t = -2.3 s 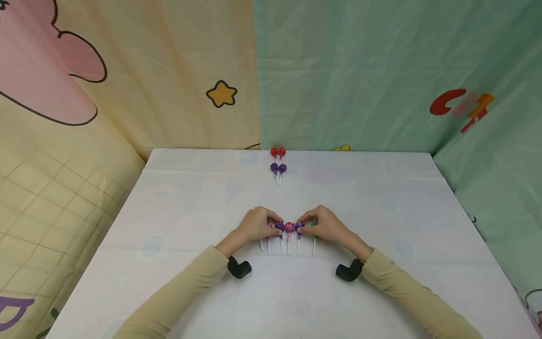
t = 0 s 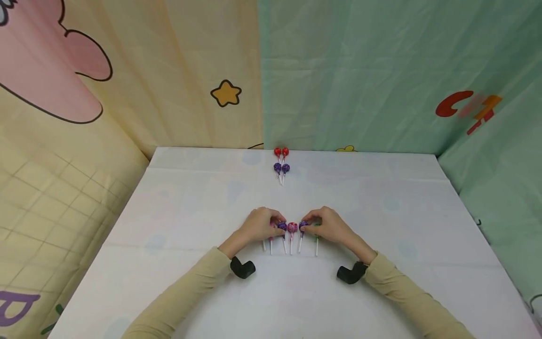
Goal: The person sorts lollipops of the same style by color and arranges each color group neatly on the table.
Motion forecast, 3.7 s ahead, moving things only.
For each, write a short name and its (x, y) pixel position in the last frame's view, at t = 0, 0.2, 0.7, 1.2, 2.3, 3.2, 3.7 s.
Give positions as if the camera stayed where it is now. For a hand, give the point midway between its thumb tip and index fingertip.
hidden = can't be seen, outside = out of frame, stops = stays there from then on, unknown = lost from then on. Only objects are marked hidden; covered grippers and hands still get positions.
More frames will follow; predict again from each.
purple lollipop: (283, 230) (281, 228) (280, 216) (288, 203) (298, 169) (305, 166) (307, 166)
purple lollipop: (302, 229) (304, 227) (310, 216) (316, 208) (316, 174) (313, 167) (312, 166)
left hand: (283, 228) (282, 227) (281, 216) (288, 201) (299, 166) (305, 164) (306, 164)
right hand: (300, 228) (302, 226) (308, 215) (314, 206) (315, 171) (312, 164) (311, 163)

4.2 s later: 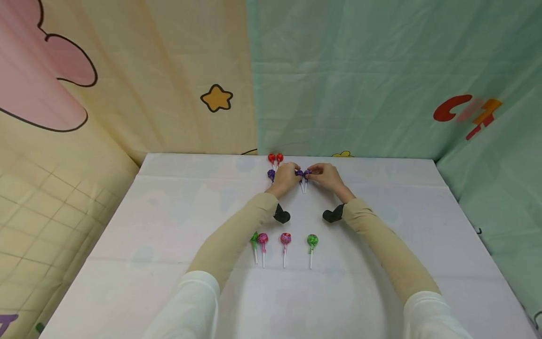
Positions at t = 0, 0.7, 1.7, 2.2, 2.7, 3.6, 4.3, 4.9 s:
left hand: (300, 173) (300, 172) (293, 173) (281, 183) (265, 200) (251, 231) (254, 238) (254, 238)
right hand: (306, 173) (307, 172) (311, 180) (310, 195) (310, 213) (310, 241) stops

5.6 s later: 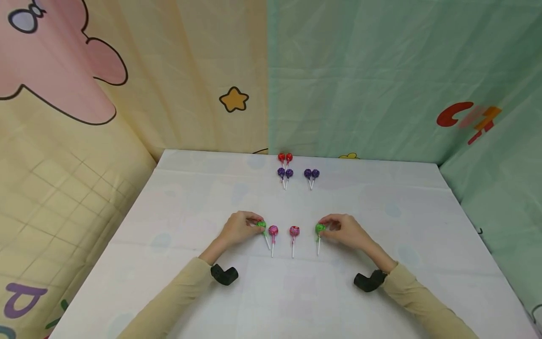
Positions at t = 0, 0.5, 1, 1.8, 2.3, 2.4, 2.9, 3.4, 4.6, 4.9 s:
green lollipop: (263, 229) (265, 207) (276, 198) (282, 191) stops
green lollipop: (320, 232) (314, 211) (300, 199) (291, 191) stops
left hand: (262, 226) (264, 205) (276, 197) (281, 188) (280, 189) (280, 189) (280, 189) (279, 189) (269, 210) (272, 218)
right hand: (318, 231) (312, 210) (298, 198) (289, 189) (288, 189) (288, 189) (287, 189) (289, 189) (298, 216) (297, 222)

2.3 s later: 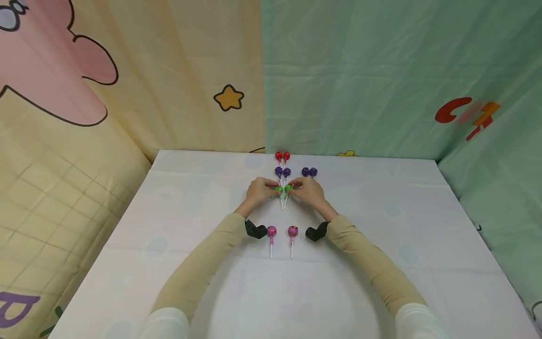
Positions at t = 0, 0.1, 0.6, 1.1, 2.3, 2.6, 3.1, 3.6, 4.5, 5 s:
left hand: (278, 189) (278, 189) (278, 189) (277, 189) (267, 210) (270, 219) (273, 229) stops
right hand: (286, 188) (286, 188) (285, 189) (287, 189) (296, 216) (295, 222) (292, 229) (291, 232) stops

